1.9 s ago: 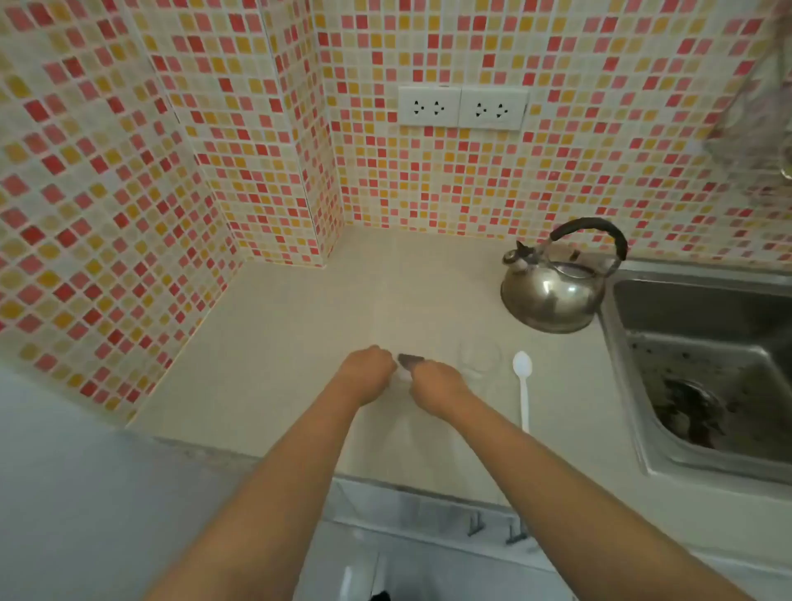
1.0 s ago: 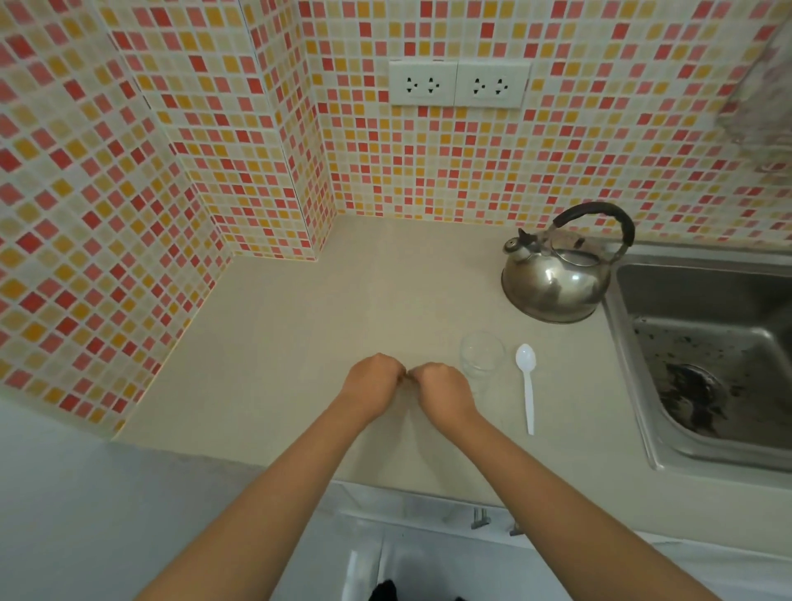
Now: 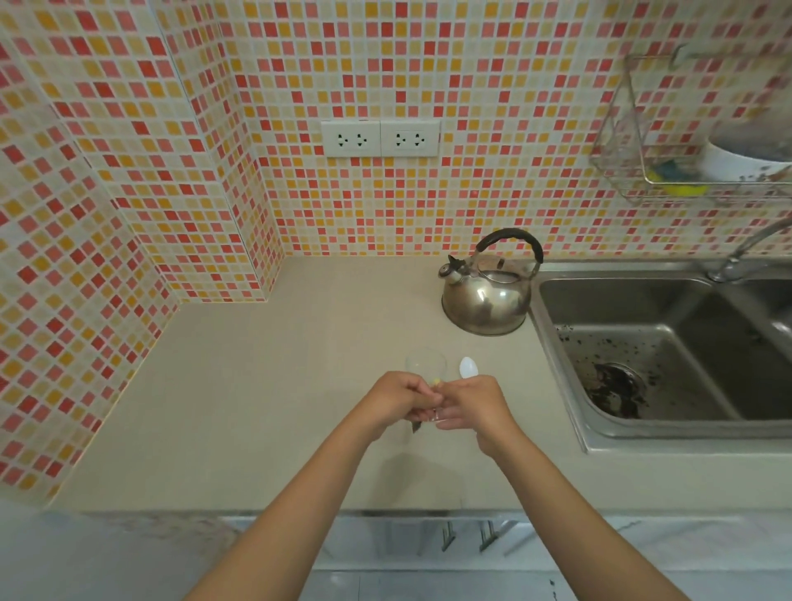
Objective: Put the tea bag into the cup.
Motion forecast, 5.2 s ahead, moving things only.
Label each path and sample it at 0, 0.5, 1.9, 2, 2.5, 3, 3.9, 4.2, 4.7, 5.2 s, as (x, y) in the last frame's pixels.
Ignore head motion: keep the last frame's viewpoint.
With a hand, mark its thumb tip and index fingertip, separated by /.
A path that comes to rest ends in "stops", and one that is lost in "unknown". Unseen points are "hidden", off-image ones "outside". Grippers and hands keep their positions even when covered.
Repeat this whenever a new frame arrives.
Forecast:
small clear plastic tea packet: (423, 415) (428, 410) (399, 361) (399, 361) (394, 358) (408, 351) (429, 350) stops
white plastic spoon: (469, 371) (469, 371) (469, 371) (474, 391) (480, 355) (461, 344) (465, 359) (468, 361) (475, 366) (461, 360)
left hand: (439, 399)/(432, 404) (424, 394)/(429, 400) (425, 364)/(417, 335) (424, 363)/(414, 334) (420, 362)/(413, 334) (429, 360)/(425, 331) (413, 355)/(414, 352) (417, 353)/(424, 353) (427, 361)/(429, 351) (414, 355)/(419, 341)
right hand: (433, 385)/(433, 401) (448, 390)/(440, 401) (478, 384)/(484, 396) (470, 394)/(479, 403) (487, 375)/(484, 371) (472, 355)/(460, 351) (480, 366)/(467, 359) (484, 361)/(466, 351) stops

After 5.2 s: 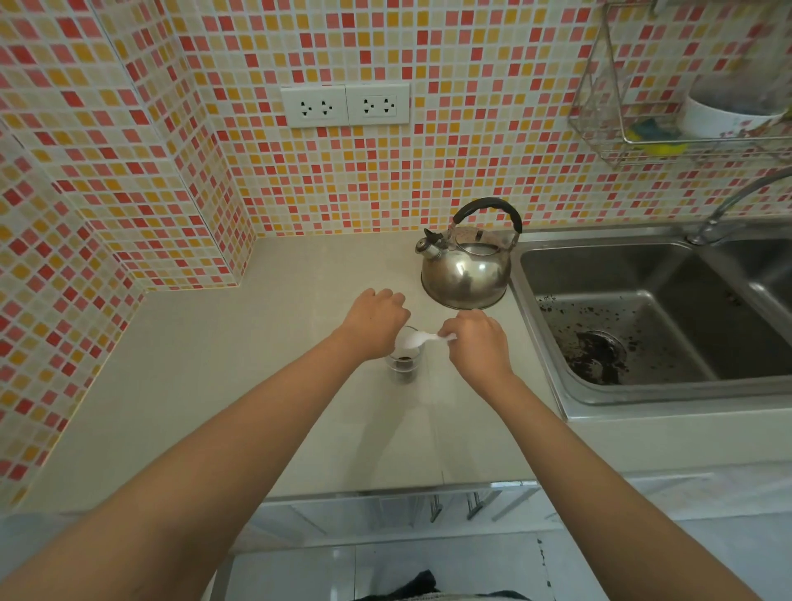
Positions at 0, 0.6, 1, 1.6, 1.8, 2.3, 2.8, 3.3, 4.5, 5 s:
small clear plastic tea packet: (406, 332) hidden hidden (398, 332) (400, 337) (394, 333) (402, 313) (400, 323) stops
white plastic spoon: (434, 337) (437, 337) (446, 346) (470, 370) (461, 376) stops
left hand: (391, 334)/(396, 320) (389, 335)/(401, 326) (400, 343)/(404, 337) (396, 336)/(402, 306) (405, 345)/(407, 310) (410, 342)/(403, 311) (403, 298)/(410, 292) (389, 314)/(391, 312) (399, 314)/(400, 315) (414, 314)/(405, 306)
right hand: (459, 336)/(439, 326) (460, 339)/(444, 330) (462, 344)/(446, 333) (470, 374)/(473, 376) (463, 378)/(466, 385) (462, 376)/(465, 384) (410, 304)/(408, 299) (413, 313)/(415, 314) (412, 313)/(409, 317) (414, 313)/(412, 319)

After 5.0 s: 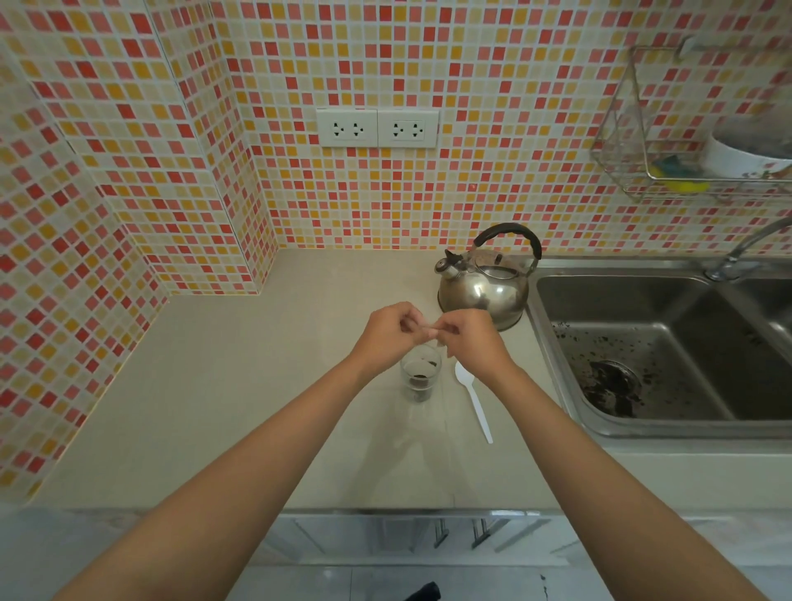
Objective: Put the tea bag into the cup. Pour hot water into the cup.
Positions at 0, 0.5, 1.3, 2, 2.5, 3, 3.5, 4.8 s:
small clear plastic tea packet: (427, 342) (416, 341) (359, 361) (350, 391) stops
steel kettle with black handle: (483, 291) (483, 291) (483, 291) (483, 291) (483, 291) (483, 291) (482, 293) (502, 289)
left hand: (434, 333)/(426, 325) (403, 337)/(405, 335) (345, 361)/(344, 353) (333, 396)/(338, 387) (337, 397)/(338, 385) (379, 318)/(378, 310) (448, 255)/(448, 244) (450, 238)/(452, 233)
right hand: (435, 332)/(432, 338) (433, 330)/(427, 338) (381, 364)/(376, 355) (371, 392)/(370, 383) (375, 394)/(369, 392) (417, 321)/(430, 301) (494, 254)/(506, 220) (502, 222)/(490, 210)

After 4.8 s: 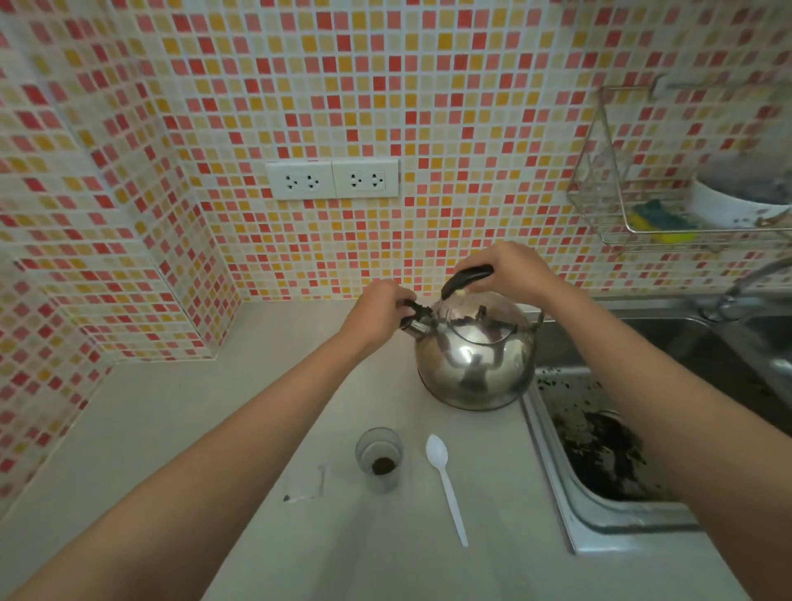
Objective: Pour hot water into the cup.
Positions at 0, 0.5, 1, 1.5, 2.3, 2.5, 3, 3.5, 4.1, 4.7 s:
steel kettle with black handle: (475, 354) (493, 426) (484, 452) (487, 457) (487, 455) (486, 455) (489, 455) (496, 452) stops
left hand: (407, 308)/(412, 300) (408, 379)/(413, 363) (389, 415)/(395, 393) (386, 425)/(393, 404) (379, 428)/(387, 409) (376, 427)/(386, 409) (377, 427)/(387, 408) (383, 425)/(392, 407) stops
right hand: (465, 289)/(450, 276) (464, 356)/(444, 342) (437, 387)/(419, 378) (427, 397)/(414, 387) (417, 396)/(408, 387) (415, 395)/(408, 386) (415, 393)/(410, 384) (419, 390)/(415, 381) stops

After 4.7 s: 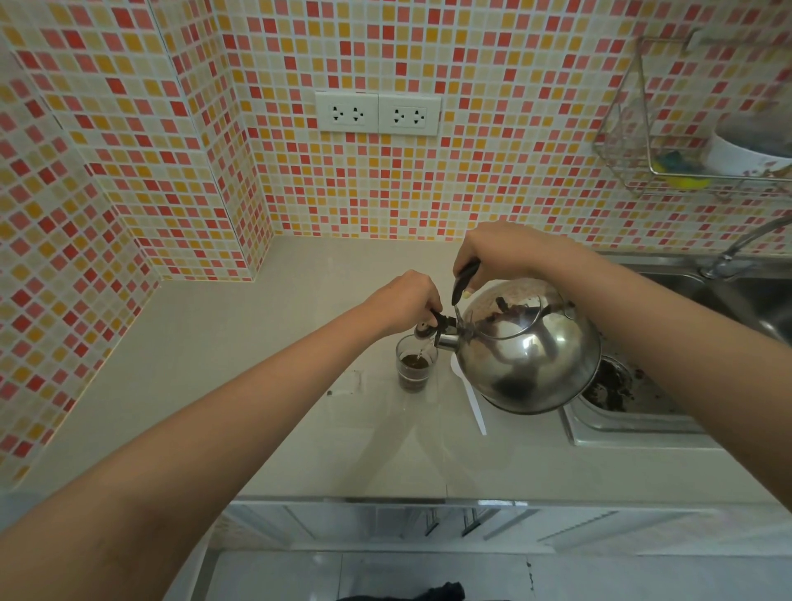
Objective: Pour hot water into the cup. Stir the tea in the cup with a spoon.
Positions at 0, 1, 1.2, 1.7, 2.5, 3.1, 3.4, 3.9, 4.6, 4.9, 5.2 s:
white plastic spoon: (470, 393) (470, 393) (470, 393) (470, 393) (470, 393) (470, 393) (470, 393) (470, 393) (471, 393) (474, 383) (487, 323)
steel kettle with black handle: (528, 344) (530, 345) (526, 343) (497, 302) (479, 282) stops
left hand: (431, 317)/(437, 307) (434, 317)/(439, 307) (433, 314)/(438, 303) (431, 256)/(434, 241) (445, 240)/(440, 229) (441, 239)/(440, 235) (448, 242)/(441, 234) (422, 294)/(420, 287) (423, 382)/(413, 335) (417, 384)/(409, 340) (416, 383)/(409, 340)
right hand: (466, 289)/(461, 282) (467, 288)/(463, 283) (471, 284)/(465, 279) (493, 231)/(484, 221) (497, 225)/(485, 212) (502, 224)/(485, 219) (506, 218)/(489, 216) (476, 277)/(473, 269) (471, 408)/(480, 409) (483, 397)/(482, 401) (494, 322)/(494, 321)

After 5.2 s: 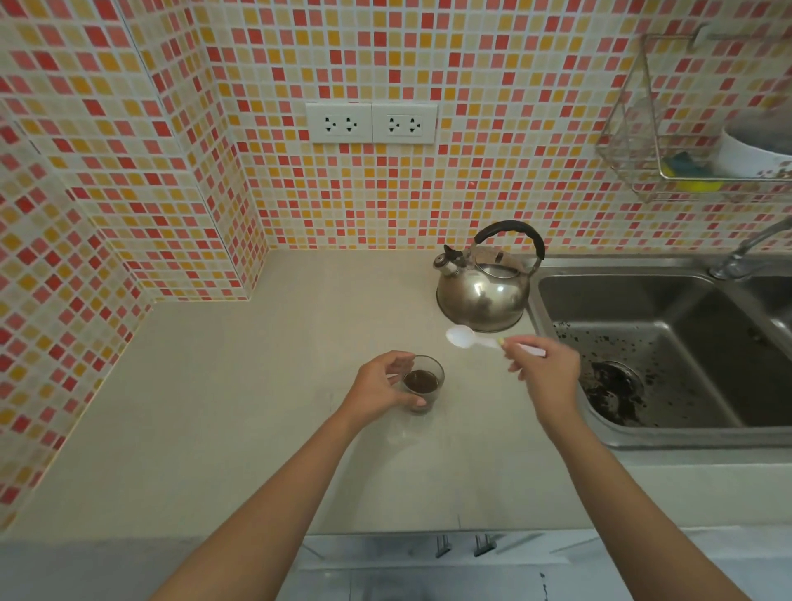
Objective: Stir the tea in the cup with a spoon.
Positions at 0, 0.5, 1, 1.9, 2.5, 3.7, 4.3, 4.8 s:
white plastic spoon: (495, 343) (428, 364) (428, 372) (436, 367) (438, 375) (441, 365) (425, 370) (437, 367)
right hand: (503, 343)/(503, 342) (424, 358)/(424, 363) (424, 368)/(424, 377) (432, 360)/(430, 370) (437, 364)/(435, 371) (436, 358)/(433, 367) (420, 359)/(421, 369) (432, 359)/(433, 371)

